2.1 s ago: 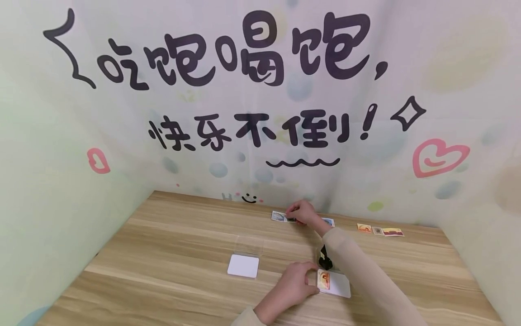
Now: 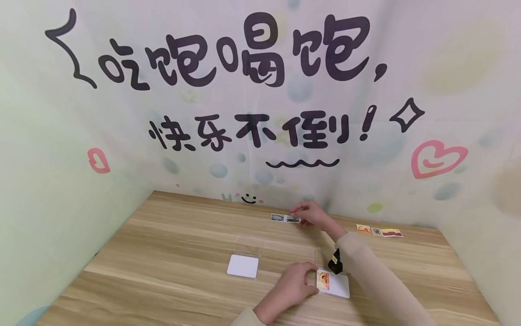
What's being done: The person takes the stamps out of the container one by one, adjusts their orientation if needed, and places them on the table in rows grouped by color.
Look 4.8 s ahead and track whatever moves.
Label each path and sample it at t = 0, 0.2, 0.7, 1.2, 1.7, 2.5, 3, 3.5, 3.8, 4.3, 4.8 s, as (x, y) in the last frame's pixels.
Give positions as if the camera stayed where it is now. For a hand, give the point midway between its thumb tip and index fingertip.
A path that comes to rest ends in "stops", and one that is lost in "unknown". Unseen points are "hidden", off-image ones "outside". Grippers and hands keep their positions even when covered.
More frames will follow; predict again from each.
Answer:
small pale tweezers: (299, 211) (300, 211) (302, 212) (306, 213) (309, 216) (312, 219) (314, 222) (314, 224) (315, 226) (317, 228) (319, 231)
right hand: (290, 214) (292, 214) (293, 215) (296, 216) (301, 219) (305, 222) (306, 224) (308, 227) (308, 228) (309, 231) (311, 233)

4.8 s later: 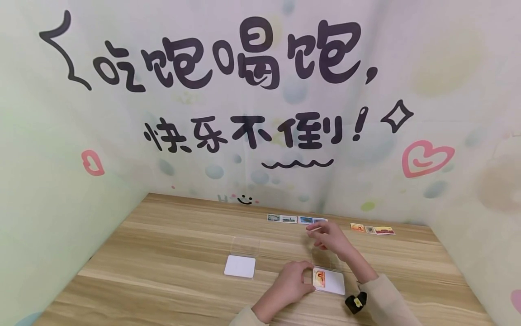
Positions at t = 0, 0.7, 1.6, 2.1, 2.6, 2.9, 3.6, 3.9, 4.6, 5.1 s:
small pale tweezers: (314, 230) (317, 234) (321, 239) (324, 242) (325, 245) (326, 247) (328, 250) (330, 254) (332, 256) (331, 259)
right hand: (307, 232) (310, 235) (314, 241) (316, 244) (317, 247) (318, 248) (320, 252) (321, 254) (323, 258) (324, 259)

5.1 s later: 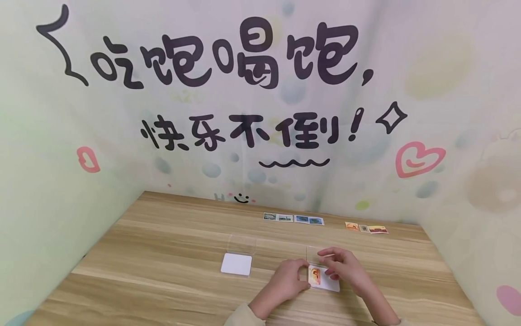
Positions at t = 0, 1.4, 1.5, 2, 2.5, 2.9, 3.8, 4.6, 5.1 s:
small pale tweezers: (326, 256) (324, 265) (324, 265) (323, 269) (323, 269) (324, 270) (326, 267) stops
right hand: (319, 257) (317, 268) (318, 269) (318, 273) (318, 275) (319, 275) (319, 270) stops

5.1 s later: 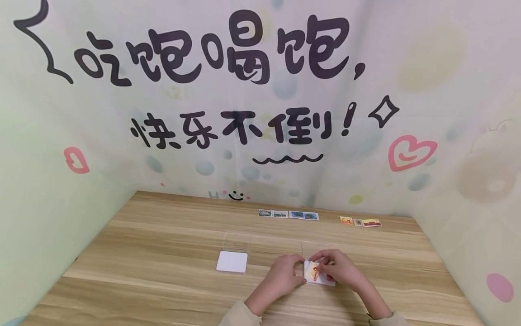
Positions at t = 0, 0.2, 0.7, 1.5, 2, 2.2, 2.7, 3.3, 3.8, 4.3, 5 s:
orange and yellow stamp: (313, 271) (314, 271) (315, 270) (317, 271) (320, 269) (321, 268) (324, 264) (328, 262) (329, 261) (331, 261) (333, 256)
small pale tweezers: (320, 261) (322, 261) (322, 261) (327, 259) (331, 257) (331, 256) (336, 254) (340, 252) (342, 252) (343, 251) (347, 248)
right hand: (313, 265) (314, 266) (314, 266) (320, 265) (323, 263) (325, 263) (329, 259) (332, 258) (334, 256) (336, 256) (338, 253)

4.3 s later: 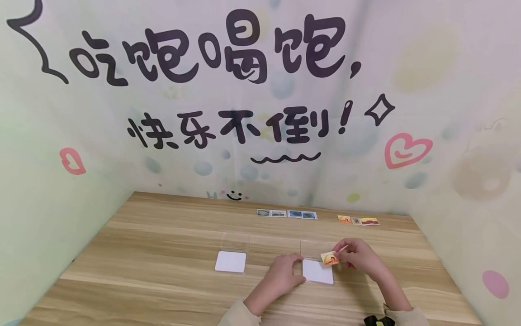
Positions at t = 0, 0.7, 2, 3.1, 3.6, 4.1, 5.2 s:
orange and yellow stamp: (330, 259) (332, 254) (338, 249) (341, 247) (341, 246) (341, 245) (341, 242)
small pale tweezers: (342, 249) (345, 246) (352, 242) (356, 242) (356, 242) (356, 242) (357, 237)
right hand: (334, 254) (337, 251) (342, 245) (346, 244) (346, 244) (347, 243) (348, 240)

